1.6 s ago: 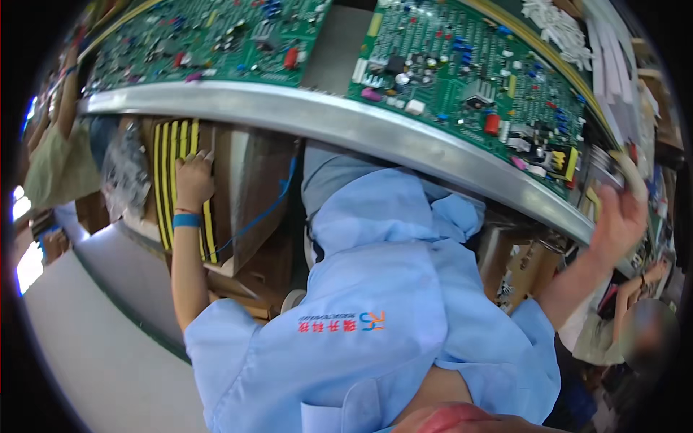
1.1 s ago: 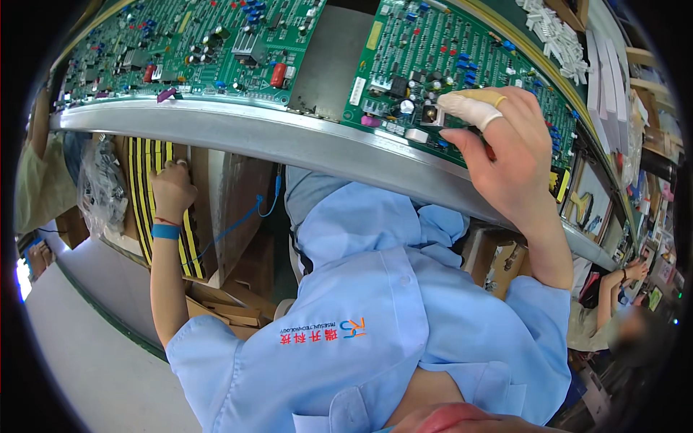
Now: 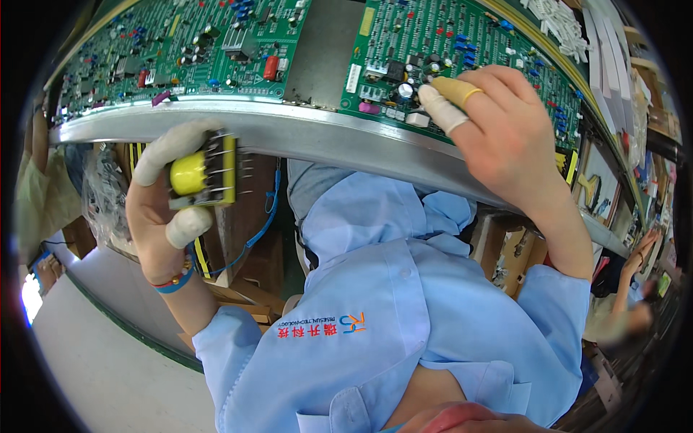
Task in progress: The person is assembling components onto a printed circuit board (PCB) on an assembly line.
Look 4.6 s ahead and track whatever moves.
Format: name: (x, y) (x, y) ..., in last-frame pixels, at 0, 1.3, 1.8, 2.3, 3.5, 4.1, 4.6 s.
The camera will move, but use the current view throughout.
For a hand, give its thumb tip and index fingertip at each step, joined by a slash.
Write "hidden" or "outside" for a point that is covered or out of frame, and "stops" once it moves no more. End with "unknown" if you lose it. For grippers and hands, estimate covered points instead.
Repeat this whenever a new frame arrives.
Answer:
green circuit board: (455, 60) (455, 60) (455, 60) (455, 60) (569, 115) (617, 179) (618, 192)
green circuit board: (233, 49) (233, 49) (233, 49) (233, 49) (470, 87) (586, 139) (598, 169)
green circuit board: (130, 60) (130, 60) (130, 60) (130, 60) (130, 60) (242, 26) (458, 64)
green circuit board: hidden (543, 28) (543, 28) (543, 28) (75, 77) (123, 52) (294, 32)
yellow and black transformer: (204, 171) (423, 97) (419, 95) (422, 81) (623, 209) stops
left hand: (205, 223)/(187, 126) (423, 116)/(509, 64) (431, 118)/(519, 73) (449, 125)/(495, 51) (141, 27)/(146, 5) (159, 12)/(155, 3) outside
right hand: (447, 123)/(439, 97) (577, 102)/(595, 76) (572, 98)/(594, 72) (568, 95)/(592, 77) (385, 56)/(384, 50) (523, 118)/(522, 112) (576, 150)/(575, 147)

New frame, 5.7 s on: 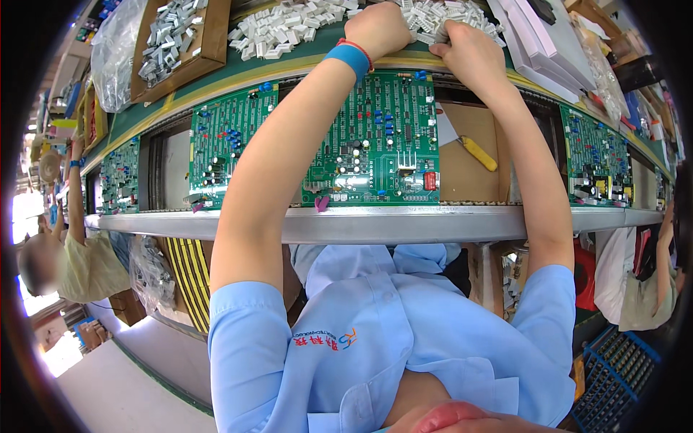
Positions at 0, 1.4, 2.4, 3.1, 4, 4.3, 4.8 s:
white plastic connector: hidden (297, 192) (316, 179) stops
white plastic connector: hidden hidden hidden hidden (159, 191) (167, 197) (188, 194)
long white connector: hidden hidden hidden (423, 24) (211, 102) (217, 102) (215, 107)
left hand: (409, 39)/(388, 32) (296, 190)/(290, 195) (291, 131)/(275, 147) (378, 6)/(380, 8) (173, 186)/(175, 183) (180, 193)/(181, 194) (195, 187)/(193, 187)
right hand: (435, 47)/(449, 41) (347, 77)/(350, 71) (424, 42)/(425, 39) (439, 33)/(436, 30) (214, 100)/(218, 94) (221, 96)/(227, 92) (216, 94)/(222, 88)

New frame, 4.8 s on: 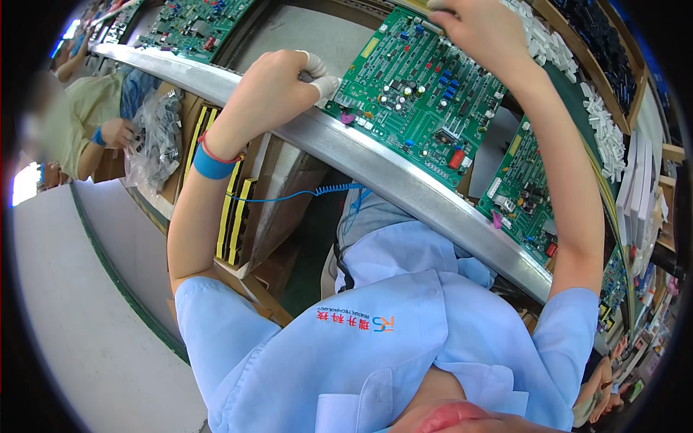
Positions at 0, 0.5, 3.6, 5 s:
left hand: (326, 81)/(315, 79) (331, 76)/(304, 69) unknown
right hand: (443, 19)/(445, 17) (573, 108)/(572, 92) (517, 211)/(523, 195) (567, 209)/(579, 186)

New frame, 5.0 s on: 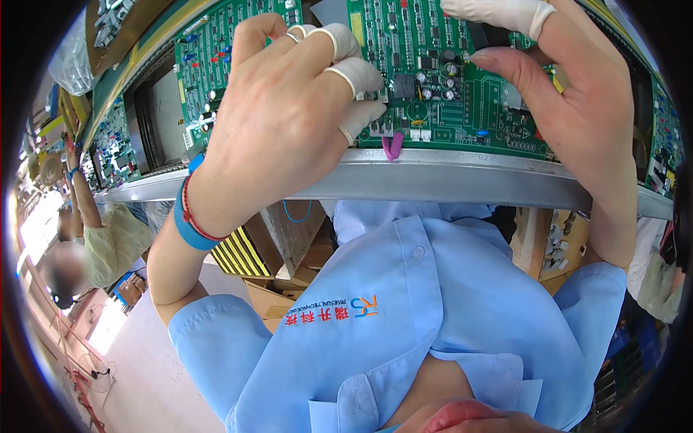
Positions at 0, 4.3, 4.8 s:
small finned heat sink: (379, 117) (411, 132) (411, 132)
left hand: (358, 107)/(366, 85) (192, 140)/(191, 128) outside

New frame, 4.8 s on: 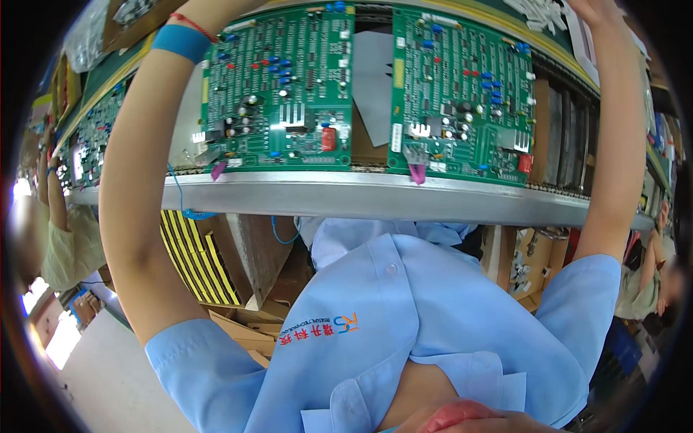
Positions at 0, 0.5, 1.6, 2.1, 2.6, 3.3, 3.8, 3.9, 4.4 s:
black cylindrical capacitor: hidden (488, 147) (458, 148) stops
black cylindrical capacitor: hidden (499, 127) hidden hidden hidden (563, 138) (554, 126) (544, 126) (510, 112)
left hand: outside outside (335, 64)/(326, 47) (353, 72)/(347, 52) (361, 85)/(354, 64) (470, 159)/(474, 147) (495, 174)/(500, 160) (469, 165)/(480, 154) outside

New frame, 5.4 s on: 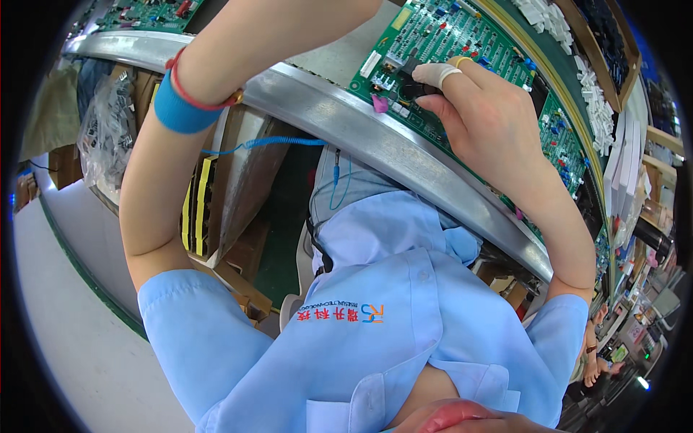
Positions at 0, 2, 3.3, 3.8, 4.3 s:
yellow and black transformer: hidden hidden (137, 144) (350, 171) (395, 172)
metal heat sink with black chip: hidden hidden (541, 326) (568, 232) (552, 220)
black cylindrical capacitor: (414, 89) (437, 102) stops
left hand: outside (164, 135)/(167, 130) (136, 143)/(140, 115) (330, 238)/(335, 116) (391, 231)/(378, 130)
right hand: (426, 100)/(429, 83) (588, 390)/(576, 409) (545, 334)/(546, 321) (564, 237)/(581, 223) (554, 230)/(565, 220)

